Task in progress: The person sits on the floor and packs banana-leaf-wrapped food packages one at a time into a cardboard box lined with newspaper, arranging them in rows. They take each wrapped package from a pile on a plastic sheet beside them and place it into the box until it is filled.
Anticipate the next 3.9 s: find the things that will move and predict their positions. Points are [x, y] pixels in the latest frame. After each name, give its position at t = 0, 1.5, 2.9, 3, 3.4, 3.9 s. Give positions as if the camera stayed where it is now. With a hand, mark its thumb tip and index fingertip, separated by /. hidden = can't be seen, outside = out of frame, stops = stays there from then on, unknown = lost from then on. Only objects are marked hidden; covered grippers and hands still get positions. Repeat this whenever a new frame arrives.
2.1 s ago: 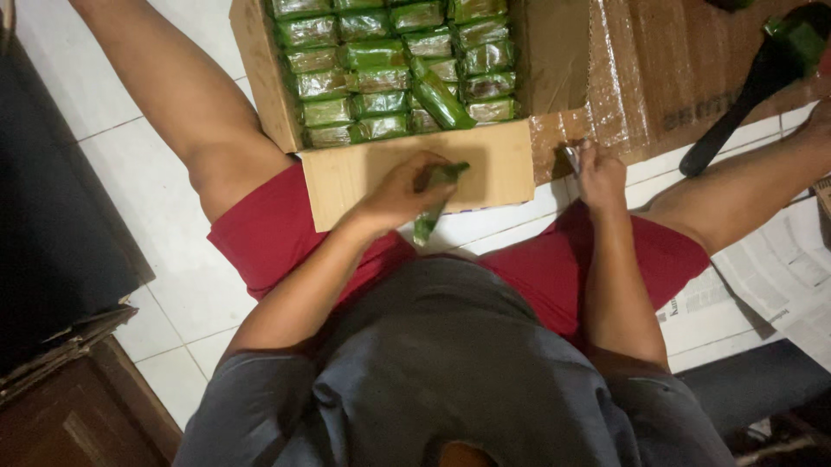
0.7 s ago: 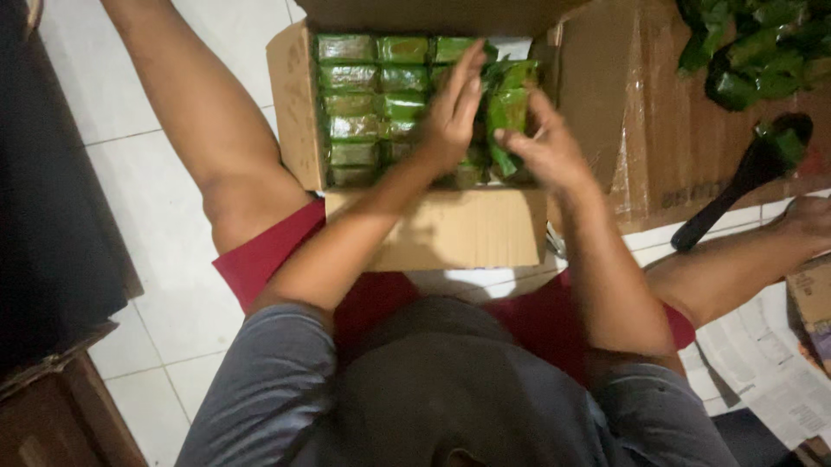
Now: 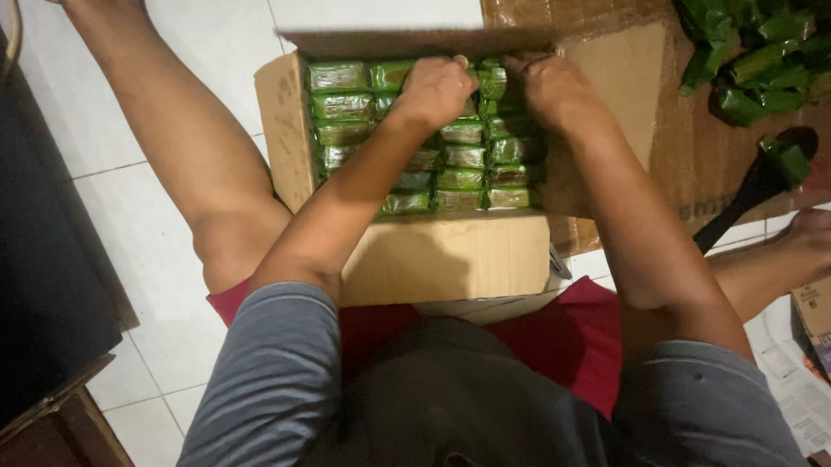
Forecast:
banana-leaf food package: hidden hidden [396, 165] [376, 161] [402, 150] [455, 178]
banana-leaf food package: hidden hidden [500, 195] [485, 199] [501, 178] [507, 181]
left hand: [471, 84]/[469, 90] [499, 146]/[495, 93] [358, 146]/[385, 133] [350, 140]/[372, 128] [403, 144]/[395, 116] [447, 151]/[433, 133]
right hand: [525, 68]/[499, 50] [696, 117]/[749, 95] [519, 209]/[511, 164] [497, 205]/[492, 168] [472, 184]/[467, 172] [482, 168]/[483, 147]

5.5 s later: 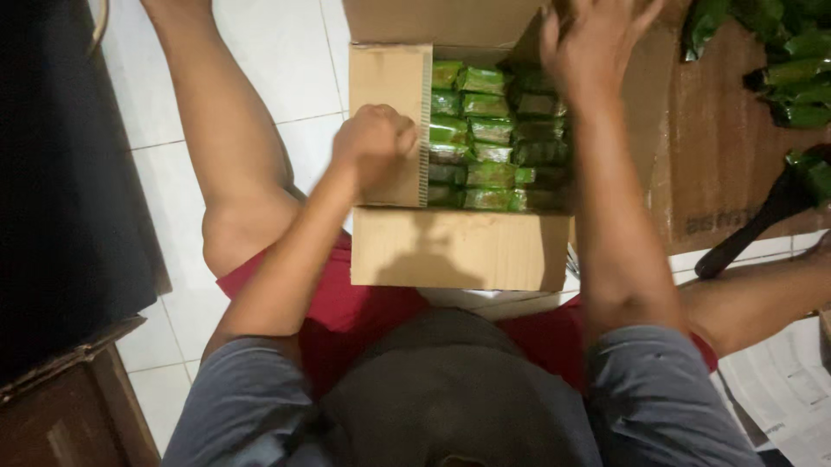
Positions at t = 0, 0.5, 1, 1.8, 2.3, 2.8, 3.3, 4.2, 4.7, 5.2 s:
cardboard box: [465, 143] [468, 158] [466, 151] [477, 123] [486, 148] [484, 154] [488, 149] [512, 134] [475, 57] outside
left hand: [410, 131]/[403, 137] [386, 124]/[391, 101] [371, 118]/[389, 97] [390, 130]/[361, 82] [496, 203]/[484, 182] [452, 238]/[443, 229] [401, 164]/[385, 126] [426, 221]/[403, 165] unknown
right hand: [551, 16]/outside [630, 165]/[644, 134] [545, 229]/[538, 190] [444, 178]/[436, 149] [475, 256]/[498, 220] [498, 224]/[515, 230] [516, 209]/[548, 175] [566, 233]/[560, 210] unknown

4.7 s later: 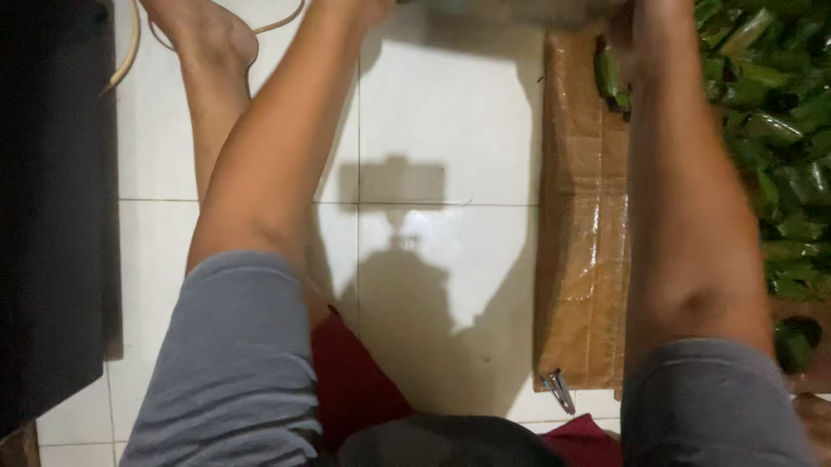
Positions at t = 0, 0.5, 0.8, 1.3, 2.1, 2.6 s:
cardboard box: [506, 184] [479, 84] outside stops
small metal stapler: [560, 390] [560, 390] [560, 390] [560, 390] [564, 370] [576, 292]

